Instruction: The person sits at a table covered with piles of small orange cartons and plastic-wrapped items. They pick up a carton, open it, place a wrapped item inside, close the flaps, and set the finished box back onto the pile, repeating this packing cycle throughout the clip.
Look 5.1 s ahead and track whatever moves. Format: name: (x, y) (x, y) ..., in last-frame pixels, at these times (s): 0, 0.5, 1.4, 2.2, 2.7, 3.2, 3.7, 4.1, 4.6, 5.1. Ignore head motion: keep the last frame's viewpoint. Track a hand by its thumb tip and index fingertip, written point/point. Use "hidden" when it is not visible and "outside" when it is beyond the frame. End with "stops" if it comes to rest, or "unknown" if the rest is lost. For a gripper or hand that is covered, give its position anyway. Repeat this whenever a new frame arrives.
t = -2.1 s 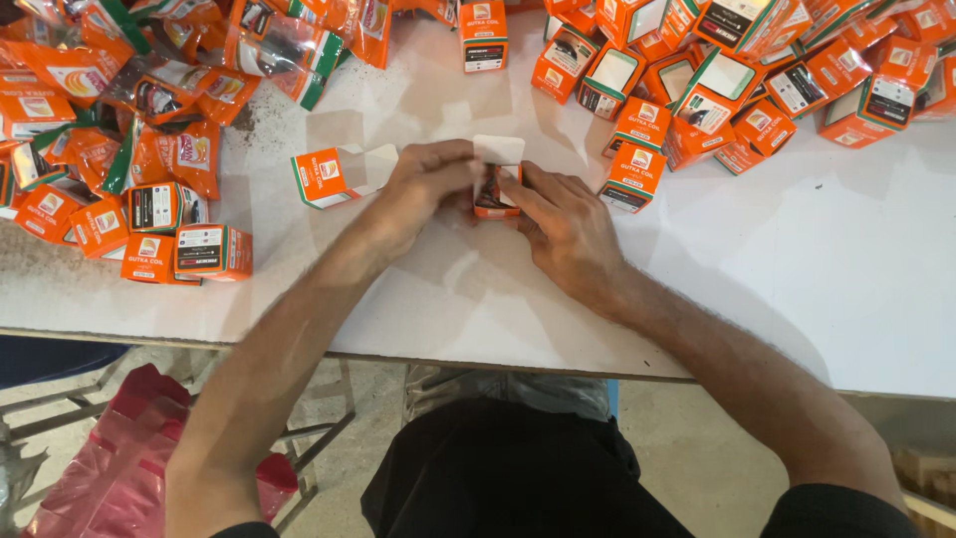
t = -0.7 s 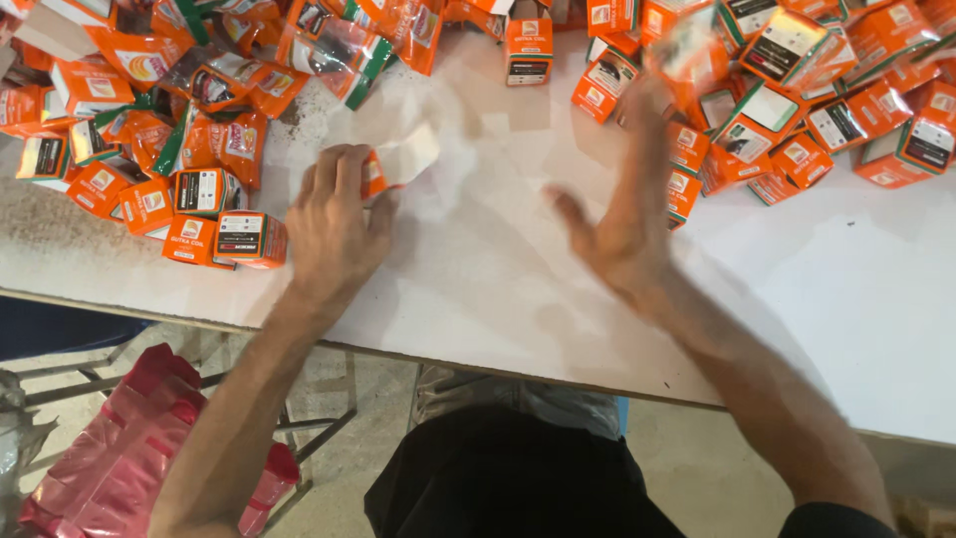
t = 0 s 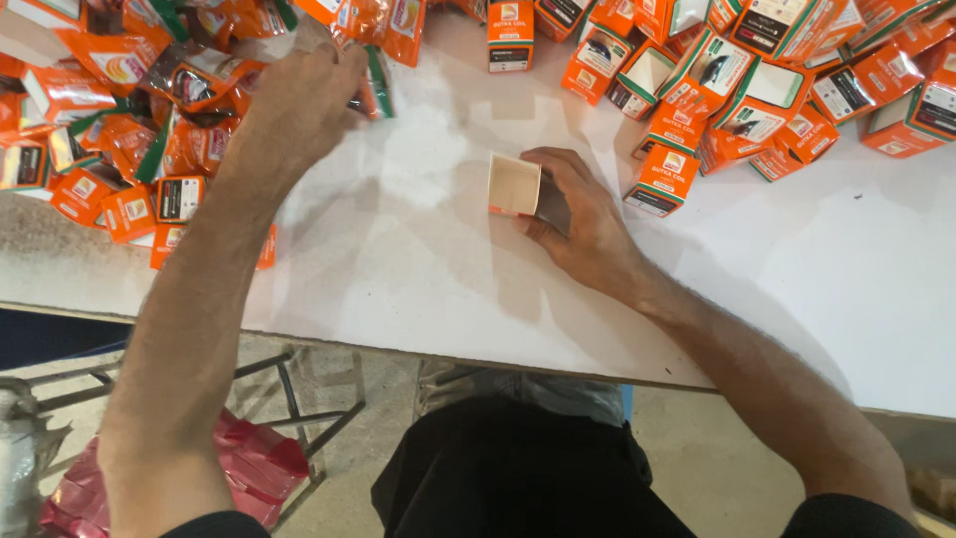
small orange carton: (514, 188) (523, 200) (510, 177) (511, 181) (514, 193) (518, 199) (634, 16) (619, 10) stops
small orange carton: hidden (318, 87) (318, 87) (318, 87) (318, 87) (318, 87) (326, 86) (529, 175) (520, 181) (534, 196)
orange and green plastic-wrapped item: (356, 82) (520, 193) (517, 180) (509, 192) hidden hidden hidden hidden hidden hidden
orange and green plastic-wrapped item: (388, 24) (388, 24) (388, 24) (388, 24) (388, 24) (388, 24) (388, 24) (421, 70) (454, 117) (535, 183)
left hand: (360, 114)/(364, 60) (499, 226)/(510, 191) (504, 164)/(517, 141) (507, 163)/(524, 156) (515, 228)/(521, 183) (503, 224)/(506, 214) (344, 124)/(316, 64) (421, 50)/outside (451, 153)/(446, 112) (524, 215)/(523, 167)
right hand: (517, 222)/(525, 162) (518, 233)/(521, 178) (526, 224)/(540, 143) (535, 221)/(518, 170) (535, 222)/(556, 169) (530, 223)/(532, 186) (545, 159)/(584, 86) (522, 206)/(554, 143) (522, 220)/(536, 157) (531, 220)/(524, 167)

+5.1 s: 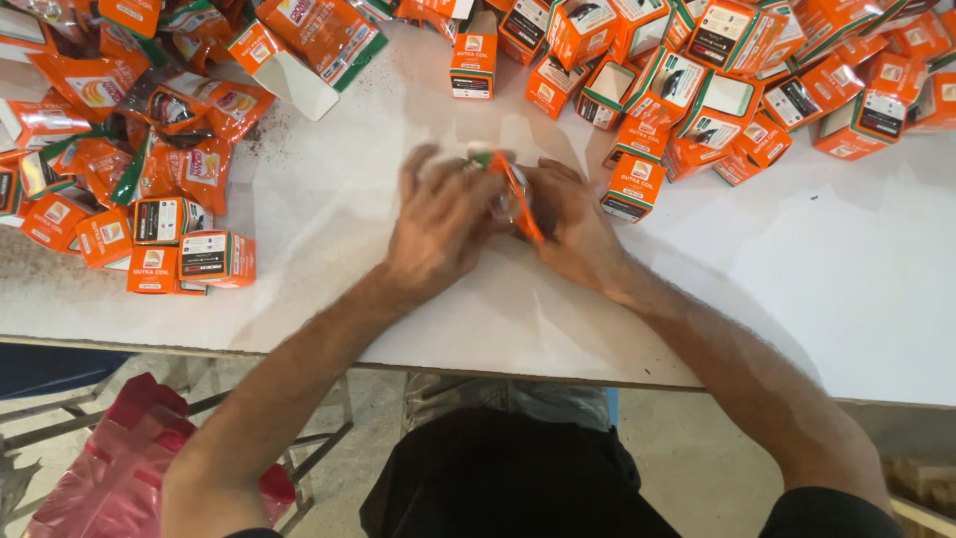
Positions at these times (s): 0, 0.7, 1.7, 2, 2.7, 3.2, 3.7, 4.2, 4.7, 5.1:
small orange carton: (511, 206) (485, 190) (489, 207) (489, 202) hidden hidden hidden hidden hidden hidden
small orange carton: (474, 63) (474, 63) (474, 63) (474, 63) (476, 62) (503, 169) (497, 197) (504, 207) (499, 199) (492, 192)
orange and green plastic-wrapped item: (511, 194) (485, 191) hidden hidden hidden hidden hidden hidden hidden hidden
orange and green plastic-wrapped item: (324, 34) (324, 34) (324, 34) (324, 34) (324, 34) (323, 28) (437, 158) (503, 191) (497, 193) (489, 195)
left hand: (502, 225)/(499, 179) (493, 184)/(489, 165) (484, 230)/(485, 200) (486, 226)/(487, 206) (477, 107)/(480, 19) (405, 79)/(357, 2) (454, 173)/(447, 139) (510, 231)/(501, 184) (490, 186)/(473, 141) (490, 188)/(496, 169)
right hand: (510, 230)/(501, 179) (508, 236)/(511, 169) (509, 228)/(528, 192) (507, 231)/(513, 192) (547, 140)/(596, 64) (490, 215)/(509, 153) (503, 234)/(512, 177) (511, 233)/(515, 184) (503, 233)/(516, 165) (508, 232)/(505, 181)

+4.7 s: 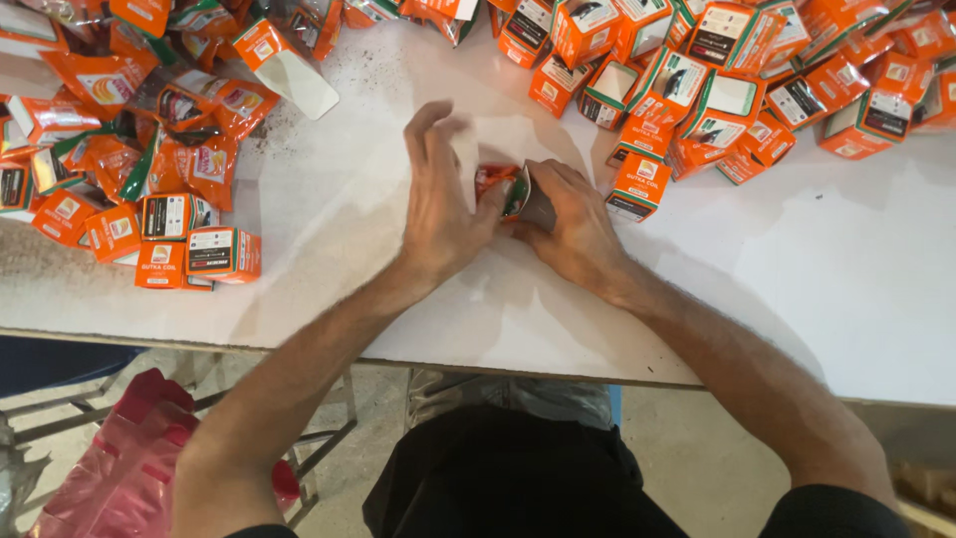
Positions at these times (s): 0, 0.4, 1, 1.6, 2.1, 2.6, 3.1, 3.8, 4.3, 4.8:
small orange carton: (275, 58) (275, 58) (275, 58) (275, 58) (392, 127) (478, 177) (489, 189) stops
orange and green plastic-wrapped item: (309, 22) (309, 22) (309, 22) (309, 22) (349, 72) (393, 125) (440, 183) (492, 190) (479, 190) hidden
left hand: (494, 185)/(477, 140) (494, 187)/(500, 167) (490, 221)/(499, 184) (495, 236)/(507, 199) (299, 60)/(299, 32) (331, 29)/outside (426, 180)/(426, 162) (471, 186)/(461, 143) (462, 189)/(484, 169) (486, 213)/(489, 174)
right hand: (506, 231)/(519, 164) (511, 230)/(508, 180) (512, 226)/(524, 182) (514, 225)/(507, 197) (492, 193)/(506, 121) (488, 215)/(499, 146) (495, 229)/(497, 175) (499, 232)/(498, 168) (506, 226)/(491, 173) (504, 222)/(511, 178)

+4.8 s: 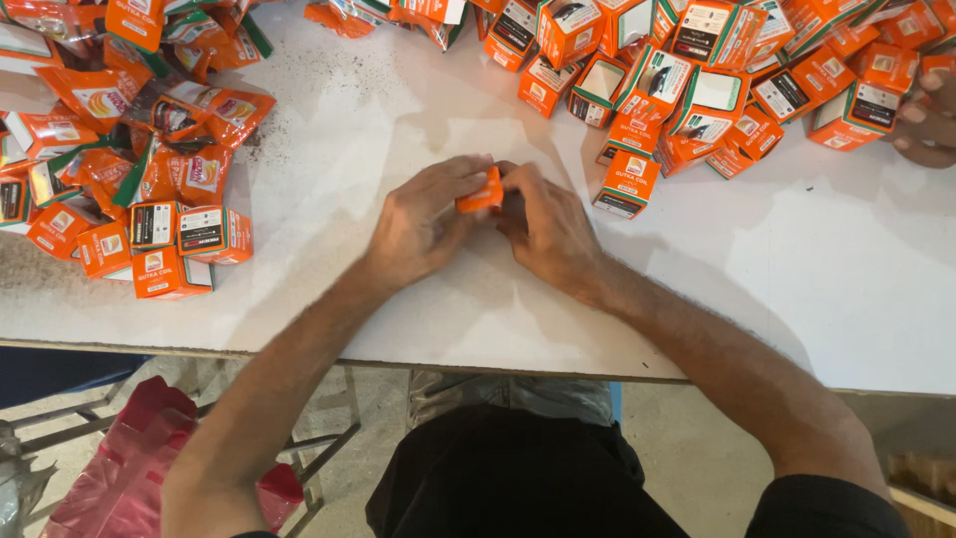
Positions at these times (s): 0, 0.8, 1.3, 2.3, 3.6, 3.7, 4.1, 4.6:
small orange carton: (430, 10) (430, 10) (454, 76) (492, 181) (501, 172) (498, 174) (509, 179) (495, 189)
orange and green plastic-wrapped item: (344, 15) (344, 15) (344, 15) (431, 135) (478, 185) (471, 190) hidden hidden
right hand: (498, 223)/(503, 178) (498, 214)/(492, 198) (494, 192)/(537, 106) (490, 224)/(506, 161) (504, 214)/(500, 165) (501, 214)/(497, 172) (499, 212)/(520, 178) (502, 219)/(506, 179)

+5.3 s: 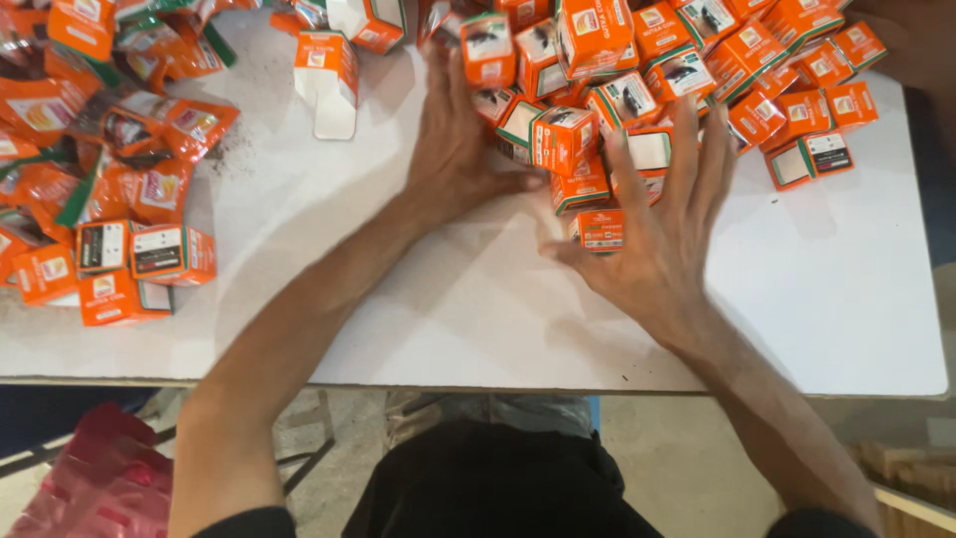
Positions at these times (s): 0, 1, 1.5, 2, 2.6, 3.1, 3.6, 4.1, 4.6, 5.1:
small orange carton: (487, 49) outside (579, 11) hidden hidden hidden hidden hidden hidden hidden
small orange carton: (326, 75) (326, 75) (451, 168) (489, 199) (479, 215) (469, 190) (465, 193) (468, 199) stops
orange and green plastic-wrapped item: (442, 21) (442, 21) (442, 21) (458, 111) (476, 218) (465, 187) (463, 189) (469, 186) hidden hidden
left hand: (535, 187)/(454, 52) (576, 47)/outside (426, 162)/(442, 121) unknown
right hand: (551, 233)/(620, 127) (570, 232)/(568, 179) (481, 256)/(519, 168) (487, 235)/(499, 180) (480, 227)/(486, 184) (474, 239)/(482, 189) (484, 235)/(477, 183) (484, 232)/(490, 193) (488, 234)/(507, 192) (510, 222)/(494, 207)

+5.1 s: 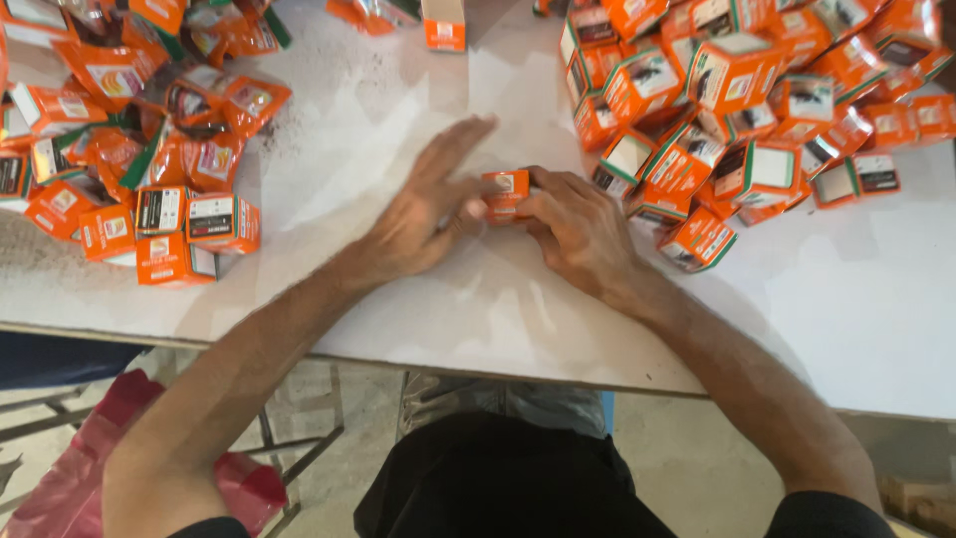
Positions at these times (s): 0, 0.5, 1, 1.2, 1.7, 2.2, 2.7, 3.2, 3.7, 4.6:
small orange carton: (444, 25) (561, 130) (508, 182) (505, 188) (512, 186) (507, 185) (500, 187) (505, 194) (504, 194) (596, 80)
orange and green plastic-wrapped item: (370, 13) (370, 13) (401, 32) (432, 137) (517, 182) (505, 177) (498, 181) hidden hidden hidden
left hand: (479, 202)/(489, 175) (525, 157)/(531, 141) (400, 51)/(407, 32) (423, 143)/(430, 116) (509, 212)/(511, 169) (503, 176)/(469, 124) (478, 171)/(495, 177) (486, 192)/(512, 151) (502, 217)/(504, 197) (487, 147)/(479, 78)
right hand: (543, 218)/(530, 202) (520, 179)/(592, 100) (506, 213)/(518, 157) (510, 220)/(517, 161) (512, 231)/(523, 180) (503, 226)/(521, 168) (511, 228)/(509, 176) (507, 224)/(538, 183) (514, 225)/(536, 181) (582, 115)/(599, 88)

